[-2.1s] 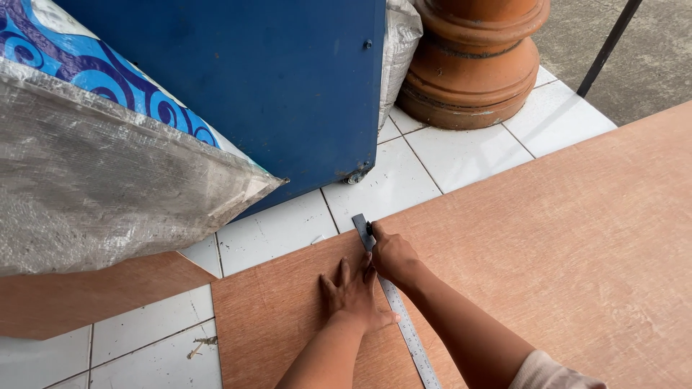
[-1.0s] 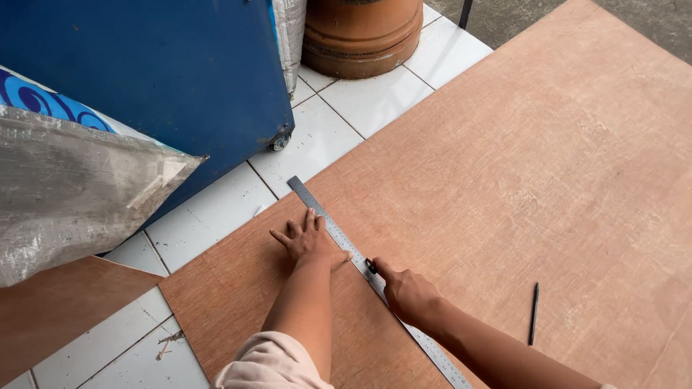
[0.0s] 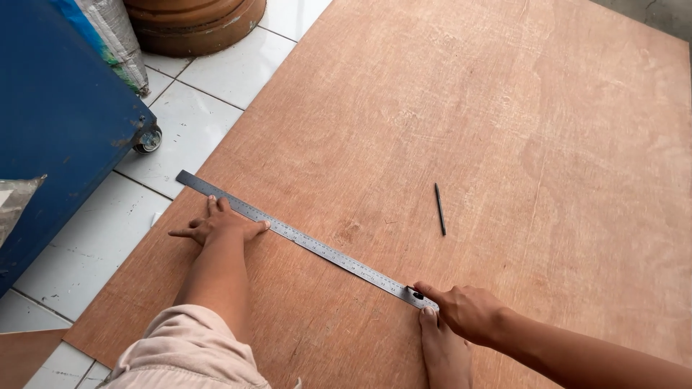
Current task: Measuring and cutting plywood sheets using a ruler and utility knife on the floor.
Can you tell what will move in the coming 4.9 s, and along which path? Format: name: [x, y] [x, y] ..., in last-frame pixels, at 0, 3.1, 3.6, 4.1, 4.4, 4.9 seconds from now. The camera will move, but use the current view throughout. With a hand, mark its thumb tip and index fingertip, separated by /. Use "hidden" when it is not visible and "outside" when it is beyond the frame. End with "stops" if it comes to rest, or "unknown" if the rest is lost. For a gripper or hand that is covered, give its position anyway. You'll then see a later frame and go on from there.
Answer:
long steel ruler: [322, 251] [481, 325] [478, 326] [478, 328] [486, 329] [478, 325]
red utility knife: [418, 294] hidden hidden outside outside outside
left hand: [270, 222]/[216, 193] [409, 320]/[397, 283] [408, 320]/[390, 281] [409, 323]/[392, 282] stops

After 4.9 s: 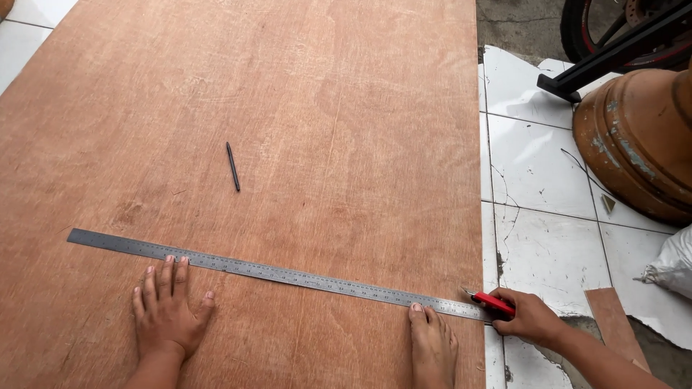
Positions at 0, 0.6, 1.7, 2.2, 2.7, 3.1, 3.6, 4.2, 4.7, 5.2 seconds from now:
long steel ruler: [276, 274] [273, 276] [272, 273] [273, 273] [278, 275] [293, 274] [295, 274] [296, 275] [285, 273] [278, 271]

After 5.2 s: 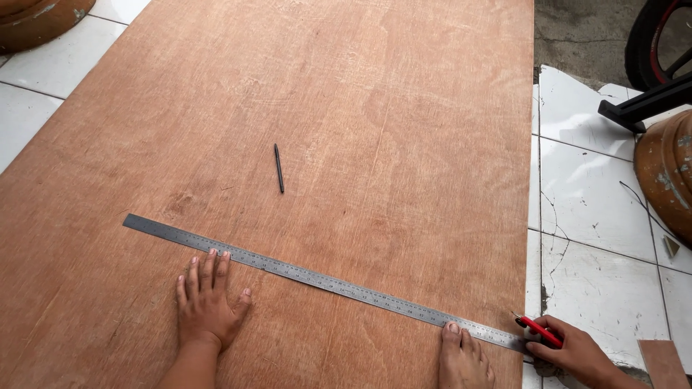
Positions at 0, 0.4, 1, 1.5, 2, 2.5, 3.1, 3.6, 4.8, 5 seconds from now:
long steel ruler: [311, 278] [300, 276] [252, 261] [250, 260] [289, 276] [297, 275] [294, 273] [289, 270] [273, 296] [256, 288]
red utility knife: [537, 330] [412, 235] [239, 241] [235, 246] [297, 268] [359, 287] [423, 304] [481, 320] [450, 316] [353, 300]
left hand: [248, 291]/[222, 251] [244, 290]/[221, 253] [242, 290]/[220, 252] [242, 289]/[222, 253] [239, 290]/[221, 254] [237, 283]/[223, 253] [237, 285]/[225, 254] [237, 287]/[223, 252] [214, 287]/[183, 264] [228, 280]/[172, 257]
right hand: [440, 321]/[437, 325] [411, 241]/[403, 249] [243, 246]/[258, 249] [251, 248]/[261, 255] [315, 271]/[323, 276] [377, 292]/[386, 294] [433, 306]/[450, 314] [493, 325]/[511, 329] [444, 336]/[455, 329] [353, 338]/[353, 296]

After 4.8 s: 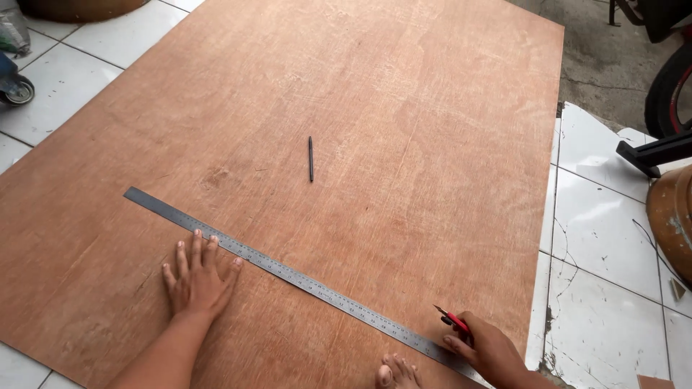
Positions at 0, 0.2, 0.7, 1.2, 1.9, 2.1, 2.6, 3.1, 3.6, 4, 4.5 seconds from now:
long steel ruler: [292, 277] [278, 266] [224, 212] [198, 190] [177, 112] [146, 95] [110, 122] [110, 117] [108, 117] [132, 130] [145, 161]
red utility knife: [455, 322] [365, 292] [257, 230] [219, 200] [180, 97] [142, 84] [105, 124] [117, 122] [112, 121] [130, 131] [157, 162]
left hand: [239, 259]/[213, 235] [254, 254]/[205, 226] [211, 205]/[152, 185] [152, 210]/[133, 208] [13, 274]/outside outside outside outside outside [7, 253]/outside [40, 243]/outside
right hand: [447, 340]/[458, 335] [361, 328]/[365, 289] [262, 236]/[252, 217] [212, 212]/[213, 188] [184, 99]/[197, 103] [141, 78]/[159, 91] [109, 130]/[106, 129] [117, 132]/[115, 124] [112, 132]/[105, 126] [132, 137]/[143, 128] [153, 166]/[161, 165]

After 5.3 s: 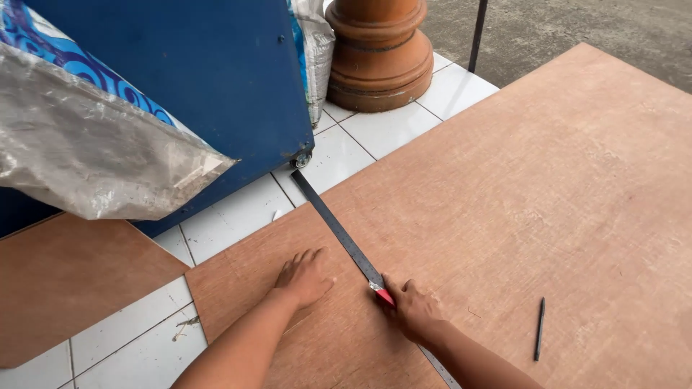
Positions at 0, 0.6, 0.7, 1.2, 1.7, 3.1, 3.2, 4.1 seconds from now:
long steel ruler: [373, 279] [407, 323] [404, 319] [408, 320] [395, 316] [401, 328] stops
red utility knife: [383, 294] outside outside outside outside outside outside outside
left hand: [335, 278]/[325, 248] [345, 268]/[340, 243] [346, 270]/[343, 245] [342, 260]/[343, 237] [345, 289]/[339, 252] [351, 295]/[351, 256] [353, 293]/[349, 249] [353, 292]/[344, 247]
right hand: [385, 304]/[386, 276] outside outside outside outside outside outside outside

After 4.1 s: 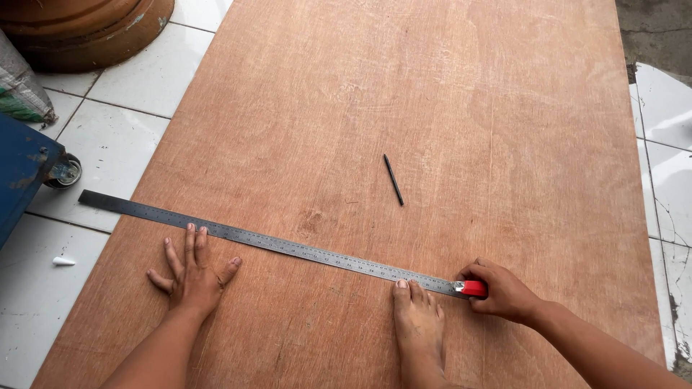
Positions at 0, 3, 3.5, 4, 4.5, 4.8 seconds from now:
long steel ruler: [303, 251] [276, 244] [277, 245] [293, 249] stops
left hand: [241, 260]/[200, 226] [233, 257]/[182, 226] [231, 256]/[181, 227] [235, 257]/[184, 226] [234, 255]/[182, 223] [226, 247]/[183, 224]

